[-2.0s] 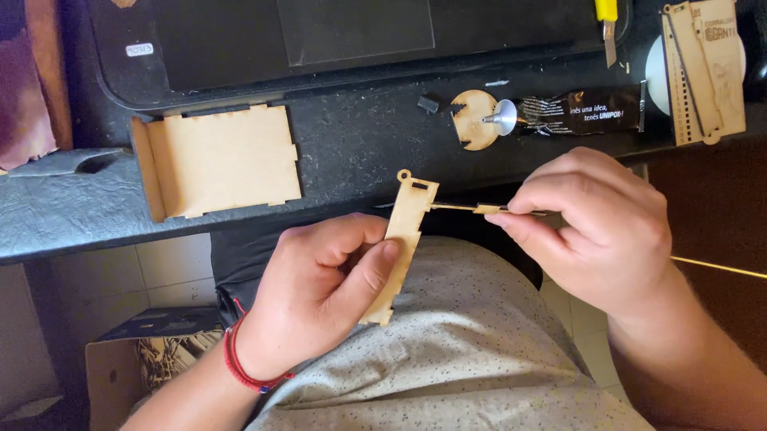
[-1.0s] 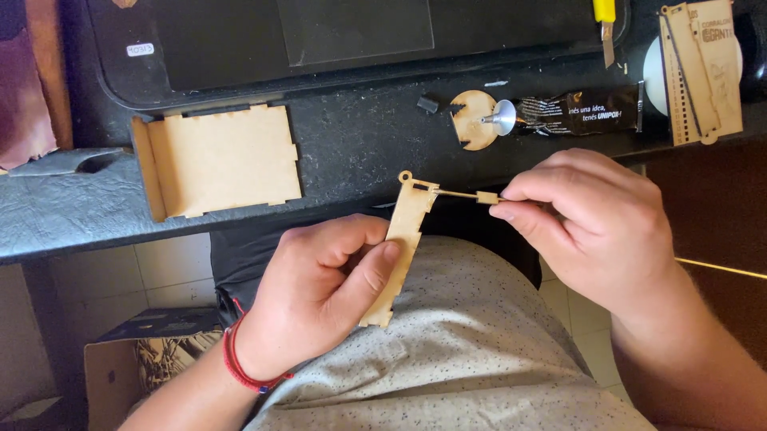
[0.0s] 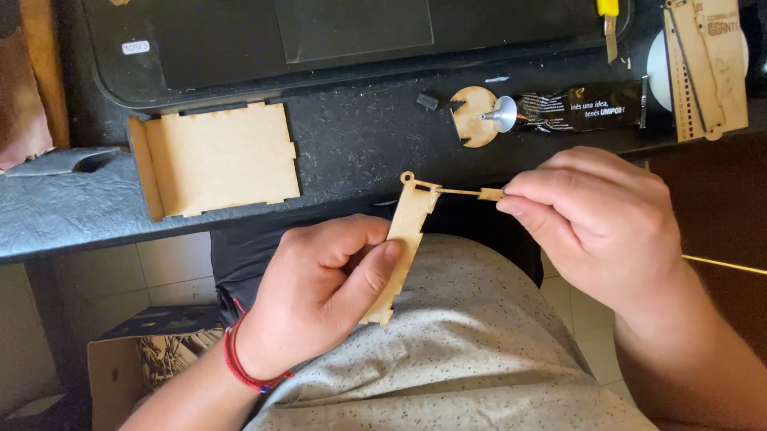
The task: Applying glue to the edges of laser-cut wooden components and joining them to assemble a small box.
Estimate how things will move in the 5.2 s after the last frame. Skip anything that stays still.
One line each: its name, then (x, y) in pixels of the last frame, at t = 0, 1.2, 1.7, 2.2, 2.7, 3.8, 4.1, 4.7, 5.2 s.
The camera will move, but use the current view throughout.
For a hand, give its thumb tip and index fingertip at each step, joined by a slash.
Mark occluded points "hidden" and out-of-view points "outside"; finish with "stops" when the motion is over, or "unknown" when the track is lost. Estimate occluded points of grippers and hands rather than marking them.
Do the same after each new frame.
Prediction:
narrow wooden side panel with ring tab: (400, 250) (406, 246) (400, 231) (400, 231) (408, 233) (418, 233) (417, 228) (421, 225) (419, 218)
thin wooden glue applicator stick: (491, 194) (478, 234) (462, 227) (464, 226) (472, 219) (474, 225) (478, 238) (471, 237) (474, 234)
left hand: (394, 244)/(372, 280) (399, 242)/(387, 268) (391, 223)/(389, 250) (391, 224)/(386, 251) (398, 233)/(408, 234) (407, 228)/(409, 244) (405, 222)/(410, 240) (409, 220)/(417, 236) (408, 210)/(394, 251)
right hand: (498, 195)/(514, 196) (493, 230)/(493, 251) (474, 230)/(475, 235) (473, 230)/(477, 229) (487, 223)/(486, 223) (486, 227)/(486, 224) (491, 236)/(491, 233) (481, 242)/(484, 236) (479, 238)/(493, 235)

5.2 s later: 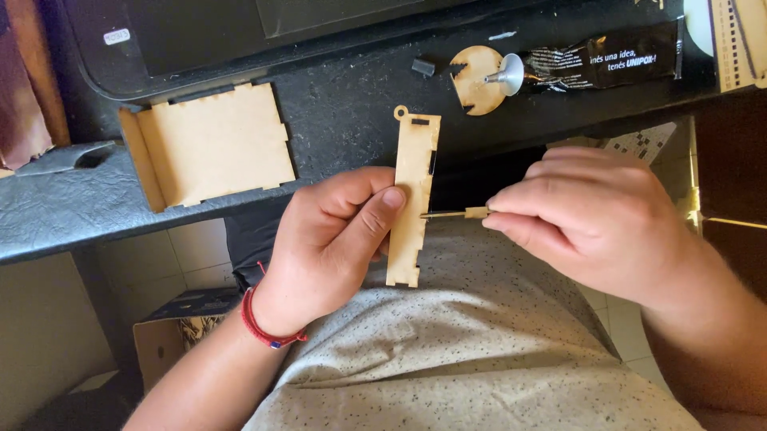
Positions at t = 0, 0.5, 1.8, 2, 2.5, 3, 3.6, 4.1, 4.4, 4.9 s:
narrow wooden side panel with ring tab: (412, 200) (412, 211) (412, 214) (413, 214) (415, 212) (415, 211) (409, 210) (371, 210) (366, 212) (361, 214)
thin wooden glue applicator stick: (477, 213) (484, 231) (470, 243) (478, 242) (487, 242) (487, 261) (511, 185) (511, 112) (503, 113) (502, 119)
left hand: (399, 192)/(388, 236) (397, 203)/(387, 249) (398, 205)/(412, 234) (400, 208)/(411, 234) (401, 213)/(414, 230) (401, 211)/(413, 232) (397, 206)/(404, 236) (359, 203)/(361, 188) (353, 206)/(358, 194) (349, 208)/(356, 198)
right hand: (483, 218)/(497, 214) (486, 250)/(505, 243) (477, 253)/(487, 255) (481, 254)/(496, 246) (491, 251)/(510, 248) (493, 264)/(507, 255) (518, 190)/(535, 190) (529, 124)/(528, 138) (520, 123)/(517, 136) (519, 130)/(519, 136)

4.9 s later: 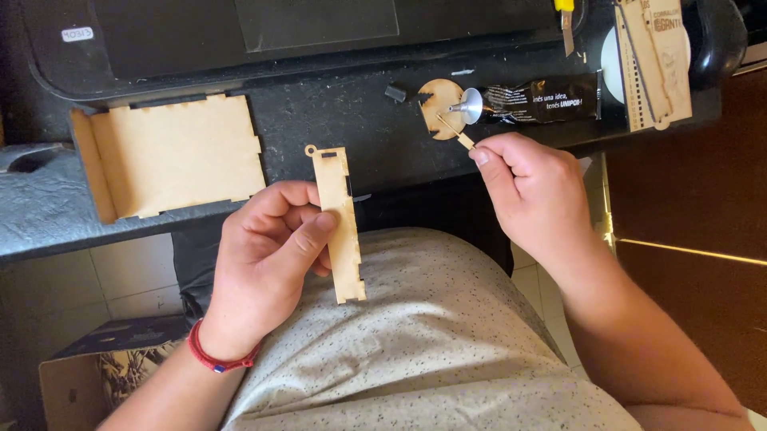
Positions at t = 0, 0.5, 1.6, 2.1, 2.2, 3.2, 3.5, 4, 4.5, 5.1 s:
narrow wooden side panel with ring tab: (340, 224) (342, 224) (342, 223) (340, 225) (340, 224) (345, 226) (343, 225) (350, 217) (417, 170) (414, 169)
thin wooden glue applicator stick: (466, 141) (471, 149) (480, 147) (468, 142) (468, 142) (476, 161) (468, 146) (466, 138) (471, 135) (465, 137)
left hand: (329, 217)/(335, 208) (330, 216)/(336, 207) (331, 217)/(337, 205) (330, 218)/(335, 209) (330, 217)/(335, 209) (334, 219)/(338, 209) (333, 218)/(338, 208) (340, 210)/(344, 205) (398, 154)/(408, 156) (401, 151)/(415, 139)
right hand: (482, 151)/(481, 157) (485, 160)/(487, 161) (493, 158)/(492, 162) (482, 154)/(481, 163) (481, 154)/(479, 163) (485, 175)/(486, 179) (481, 160)/(482, 168) (478, 151)/(479, 160) (486, 145)/(482, 152) (479, 147)/(489, 170)

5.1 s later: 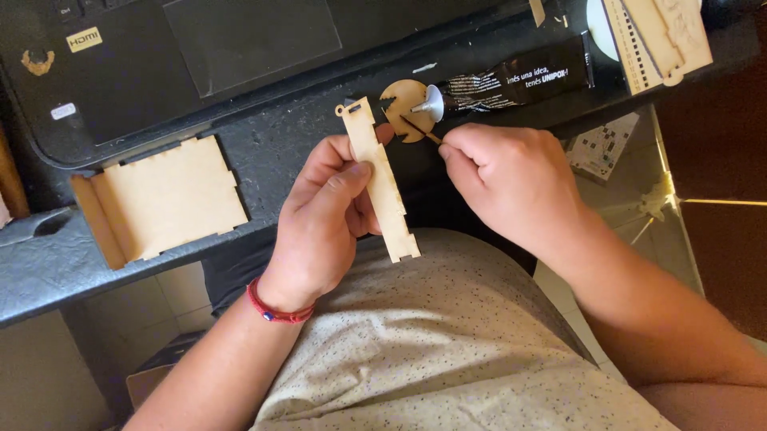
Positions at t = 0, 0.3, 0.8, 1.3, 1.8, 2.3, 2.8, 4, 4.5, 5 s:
narrow wooden side panel with ring tab: (380, 182) (374, 192) (321, 237) (332, 231) (323, 223) (328, 221) (333, 219) (344, 219) (344, 221) (342, 225)
thin wooden glue applicator stick: (434, 139) (433, 143) (436, 163) (407, 266) (409, 271) (417, 277) (424, 283) (413, 289) (414, 308) (420, 278)
left hand: (363, 167)/(377, 152) (355, 178)/(365, 168) (304, 227)/(312, 221) (319, 229)/(324, 219) (311, 221)/(316, 213) (315, 219)/(321, 210) (320, 216)/(328, 209) (329, 214)/(339, 204) (328, 215)/(343, 205) (331, 221)/(336, 211)
right hand: (451, 146)/(465, 169) (450, 147)/(450, 163) (454, 166)/(448, 193) (417, 257)/(417, 256) (424, 272)/(420, 265) (429, 279)/(430, 271) (434, 282)/(434, 274) (423, 290)/(423, 278) (425, 311)/(418, 298) (429, 277)/(427, 268)

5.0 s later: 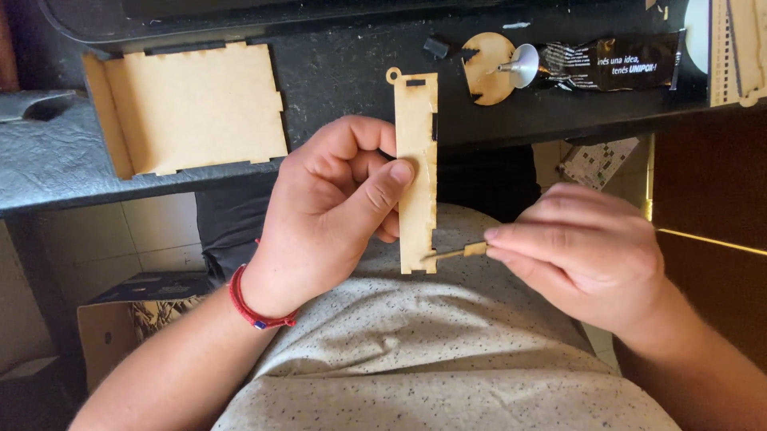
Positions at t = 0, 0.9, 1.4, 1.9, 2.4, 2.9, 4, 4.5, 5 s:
narrow wooden side panel with ring tab: (417, 174) (419, 179) (428, 191) (427, 201) (427, 211) (426, 219) (429, 211) (430, 212) (434, 219)
thin wooden glue applicator stick: (476, 249) (494, 245) (496, 215) (521, 163) (569, 126) (551, 135) (547, 160) (518, 166) (531, 173)
left hand: (409, 166)/(411, 157) (410, 173)/(410, 160) (416, 190)/(422, 176) (414, 200)/(418, 186) (413, 205)/(422, 195) (415, 207)/(430, 201) (414, 201)/(430, 193) (414, 202)/(431, 194) (422, 206)/(438, 198)
right hand: (483, 249)/(488, 239) (500, 241)/(516, 234) (503, 215)/(516, 210) (533, 162)/(544, 153) (575, 128)/(593, 123) (562, 122)/(585, 121) (557, 164)/(560, 153) (534, 166)/(530, 176) (541, 173)/(541, 171)

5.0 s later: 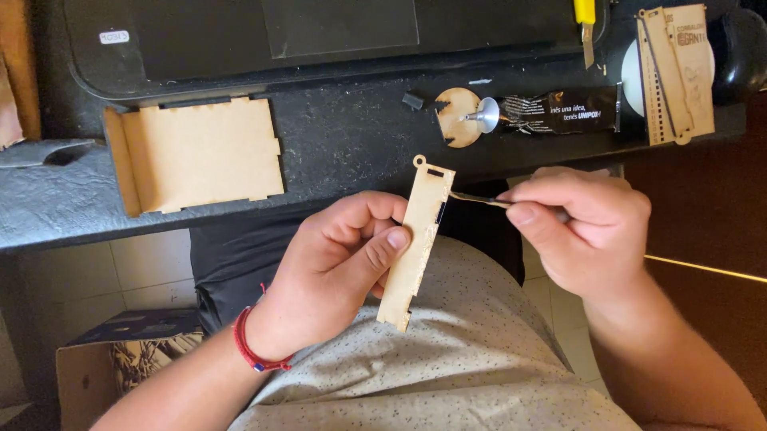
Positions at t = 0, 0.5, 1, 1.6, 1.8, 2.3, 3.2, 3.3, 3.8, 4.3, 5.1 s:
narrow wooden side panel with ring tab: (416, 245) (417, 245) (393, 224) (368, 189) (347, 190) (339, 206) (206, 276) (205, 279) (217, 274) (241, 235) (278, 185)
thin wooden glue applicator stick: (497, 204) (494, 200) (533, 168) (491, 227) (510, 160) (491, 139) (491, 139) (491, 139) (491, 139) hidden hidden
wooden box base with one attached wall: (195, 156) (195, 156) (195, 156) (195, 156) (195, 156) (195, 156) (195, 156) (194, 156) (199, 165) (224, 125) (349, 70)
left hand: (405, 234)/(419, 227) (403, 233)/(420, 225) (381, 223)/(388, 203) (356, 193)/(347, 186) (335, 198)/(318, 202) (321, 216)/(322, 212) (181, 289)/(179, 293) (179, 292)/(175, 295) (192, 284)/(194, 291) (216, 243)/(203, 259) (271, 222)/(274, 218)
right hand: (507, 204)/(508, 202) (508, 200)/(507, 197) (541, 176)/(540, 173) (507, 229)/(506, 229) (528, 170)/(521, 163) (514, 139)/(524, 132) (269, 186)/(247, 125) (245, 185)/(222, 104) (246, 205)/(237, 119) (281, 123)/(271, 104) (407, 80)/(412, 57)

